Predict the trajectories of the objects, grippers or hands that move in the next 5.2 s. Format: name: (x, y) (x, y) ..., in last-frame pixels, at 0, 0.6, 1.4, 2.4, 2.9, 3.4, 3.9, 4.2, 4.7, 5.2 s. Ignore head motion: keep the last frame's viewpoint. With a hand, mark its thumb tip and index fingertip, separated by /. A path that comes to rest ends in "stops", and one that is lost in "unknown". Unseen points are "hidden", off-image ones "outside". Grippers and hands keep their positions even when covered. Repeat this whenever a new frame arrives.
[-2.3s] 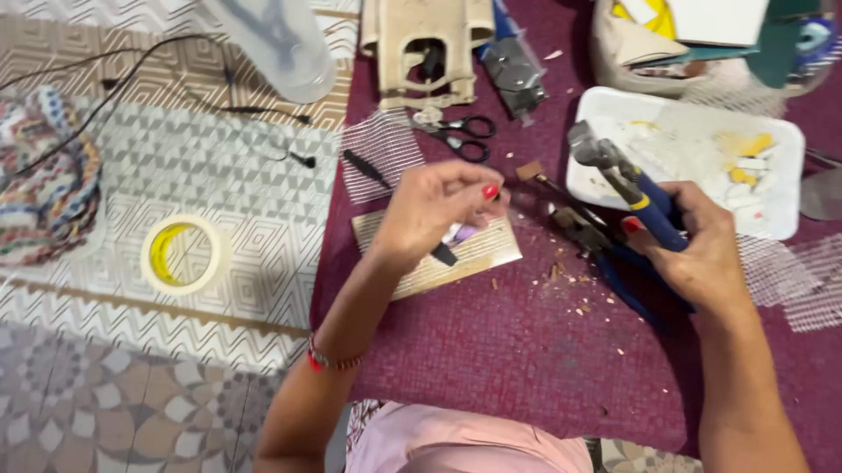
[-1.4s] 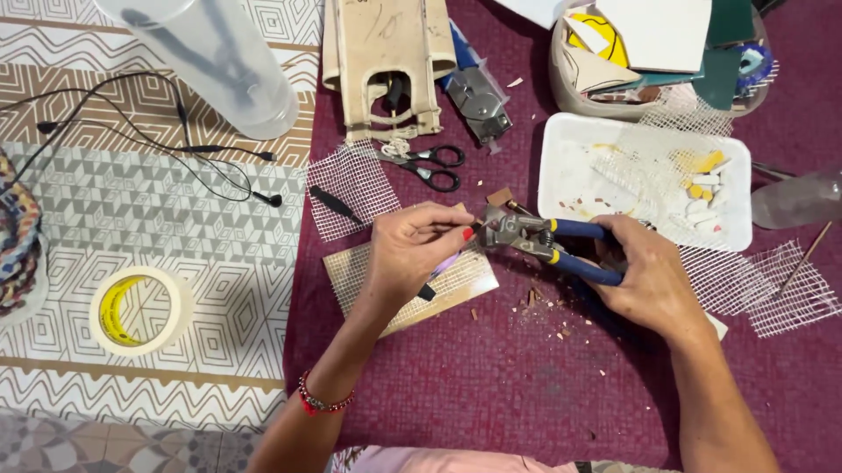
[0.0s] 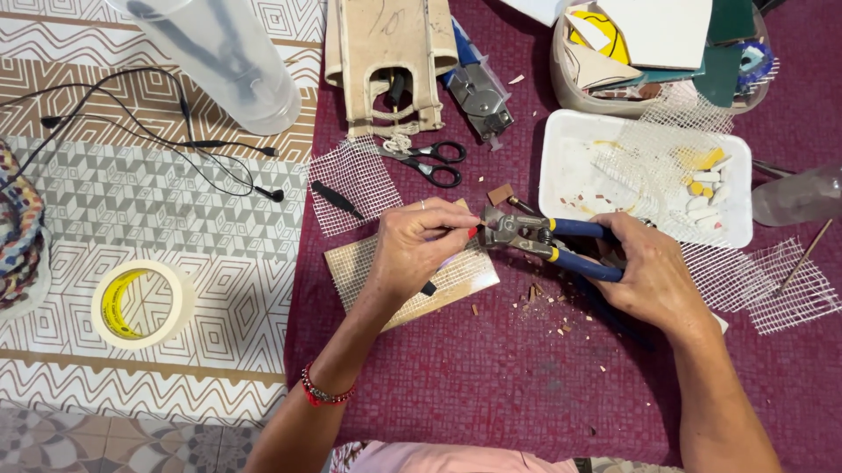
tile nippers with blue and yellow handles: (551, 240) (554, 242) (582, 215) (568, 334) stops
tiny black tile piece: (480, 226) hidden hidden (457, 351) (461, 340) (440, 300) (437, 293) (448, 297) stops
left hand: (473, 229)/(479, 222) (452, 209)/(470, 196) (461, 268)/(472, 277) (447, 352)/(457, 348) (453, 342)/(453, 340) (390, 307)/(388, 293) (386, 302)/(395, 295) stops
right hand: (583, 266)/(592, 227) (581, 281)/(579, 251) (598, 256)/(608, 220) (568, 386)/(631, 325) (487, 377)/(492, 347) (446, 310)/(447, 304) (437, 301)/(440, 296) (447, 310)/(477, 306) (451, 310)/(483, 299) (449, 313)/(481, 296)

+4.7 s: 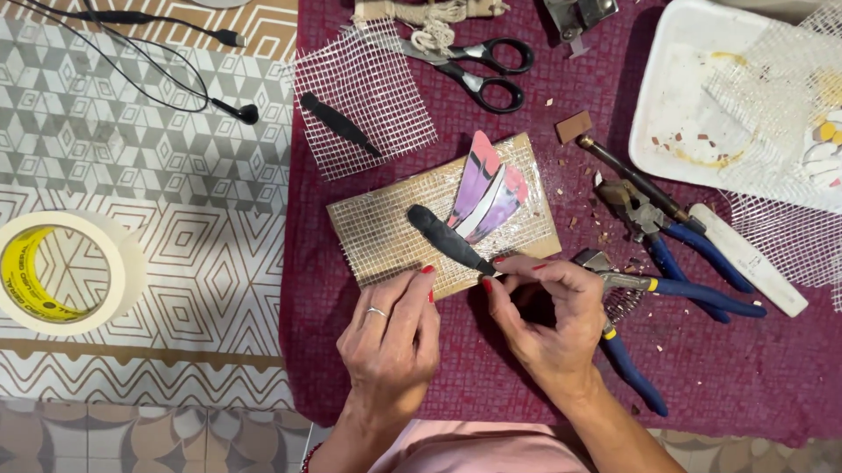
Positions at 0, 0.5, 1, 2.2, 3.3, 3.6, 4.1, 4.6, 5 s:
tile nippers with blue and yellow handles: (630, 306) (630, 306) (630, 306) (630, 306) (633, 309) (751, 222) (778, 205) (683, 221) (677, 224)
tiny black tile piece: (493, 273) (489, 274) (488, 273) (494, 277) (632, 176) (605, 170) (599, 142) (642, 194) (649, 203)
left hand: (413, 281)/(431, 272) (411, 279)/(432, 271) (411, 279)/(432, 271) (424, 293)/(440, 287) (627, 187)/(639, 166) (605, 185)/(599, 140) (593, 157)/(602, 132) (632, 205)/(640, 180) (634, 213)/(647, 198)
right hand: (491, 285)/(542, 279) (489, 288)/(538, 275) (487, 289)/(539, 267) (496, 290)/(549, 261) (709, 368)/(740, 291) (770, 272)/(801, 237) (738, 220)/(834, 185) (699, 240)/(727, 208) (696, 242)/(726, 205)

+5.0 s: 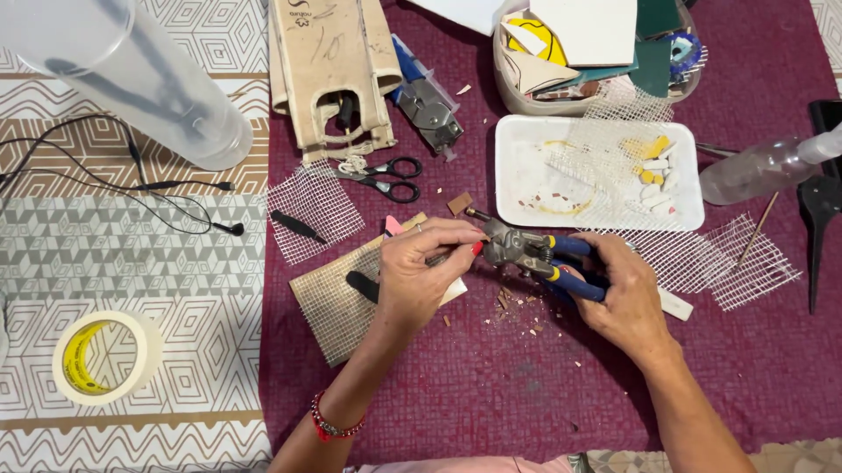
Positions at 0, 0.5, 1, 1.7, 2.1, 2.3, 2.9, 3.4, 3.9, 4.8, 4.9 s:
tile nippers with blue and yellow handles: (553, 259) (552, 259) (571, 247) (552, 257) (552, 260) (552, 261) (569, 250) (555, 254) (550, 259) stops
right hand: (559, 268)/(572, 238) (559, 269)/(574, 245) (578, 262)/(590, 251) (561, 275)/(569, 240) (560, 278)/(570, 247) (560, 277)/(571, 247) (568, 269)/(578, 247) (564, 277)/(576, 243) (560, 277)/(572, 244) (557, 282)/(569, 249) (554, 283)/(567, 252)

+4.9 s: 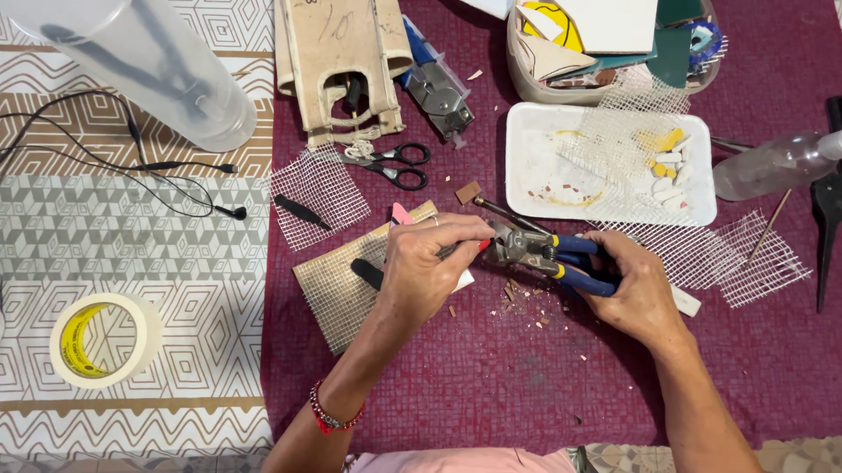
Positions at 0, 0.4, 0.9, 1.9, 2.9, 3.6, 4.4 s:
tile nippers with blue and yellow handles: (556, 258) (561, 262) (557, 258) (559, 253) (558, 259) (559, 264) (574, 226)
tiny black tile piece: (492, 240) (495, 245) (488, 237) (484, 232) (491, 243) (492, 249) (464, 220)
left hand: (477, 239)/(494, 234) (476, 244)/(495, 239) (483, 237)/(490, 229) (480, 234)/(483, 229) (480, 244)/(494, 242) (476, 251)/(494, 247) (457, 222)/(461, 210)
right hand: (562, 276)/(576, 245) (564, 284)/(580, 247) (575, 269)/(583, 250) (575, 277)/(583, 242) (568, 279)/(572, 245) (570, 277)/(575, 260) (577, 266)/(613, 222)

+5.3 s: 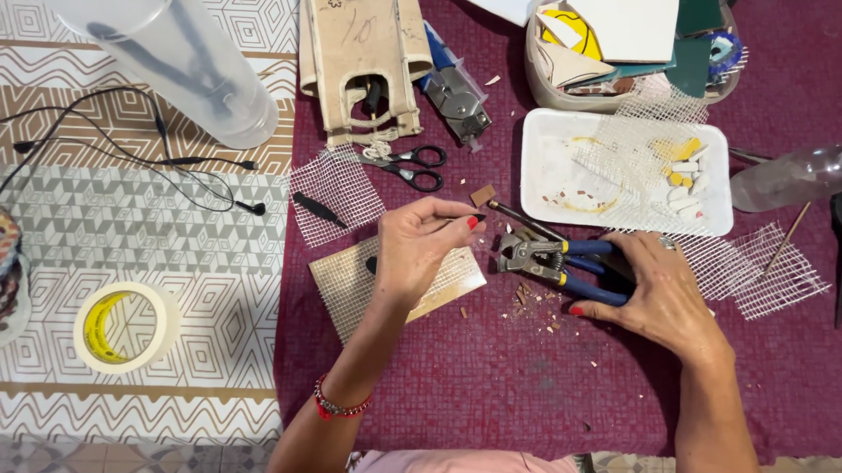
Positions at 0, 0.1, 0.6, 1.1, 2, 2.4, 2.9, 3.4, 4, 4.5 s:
tiny black tile piece: (480, 217) (475, 216) (420, 340) (416, 324) (422, 293) stops
left hand: (479, 224)/(476, 212) (467, 220)/(469, 213) (419, 342)/(420, 331) (419, 335)/(414, 325) (395, 310)/(391, 305) (395, 310)/(391, 305) (393, 307)/(391, 303) stops
right hand: (575, 311)/(600, 242) (578, 314)/(604, 237) (527, 342)/(535, 325) (434, 339)/(437, 333) (436, 318)/(468, 276) (435, 316)/(468, 273) (435, 315)/(471, 271) (434, 315)/(469, 269) (434, 316)/(467, 268) (448, 308)/(471, 272)

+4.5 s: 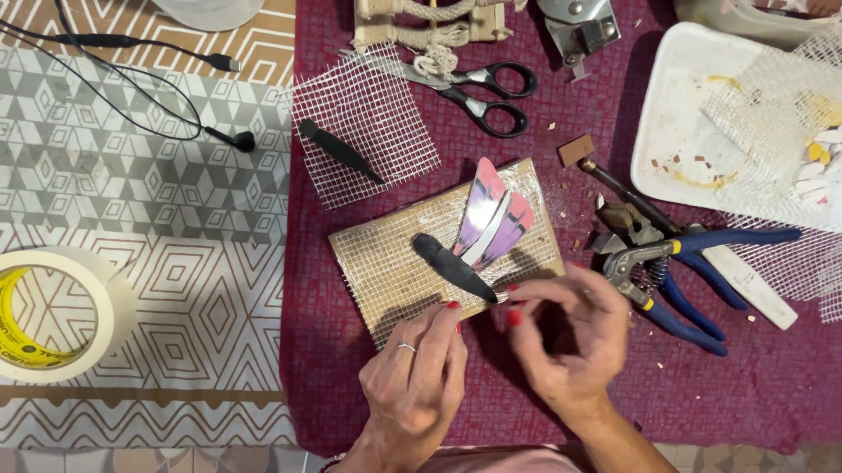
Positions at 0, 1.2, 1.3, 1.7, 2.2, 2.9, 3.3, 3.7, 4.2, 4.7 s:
left hand: (446, 307)/(456, 306) (403, 264)/(413, 229) (399, 263)/(430, 204) (414, 266)/(440, 188) (419, 264)/(437, 197) (418, 259)/(434, 197) (417, 259)/(442, 199) (452, 284)/(488, 249) (460, 285)/(477, 261) (459, 283)/(475, 263)
right hand: (516, 307)/(563, 271) (505, 311)/(538, 286) (489, 312)/(535, 285) (488, 309)/(532, 281) (485, 309)/(533, 278) (483, 308)/(537, 277) stops

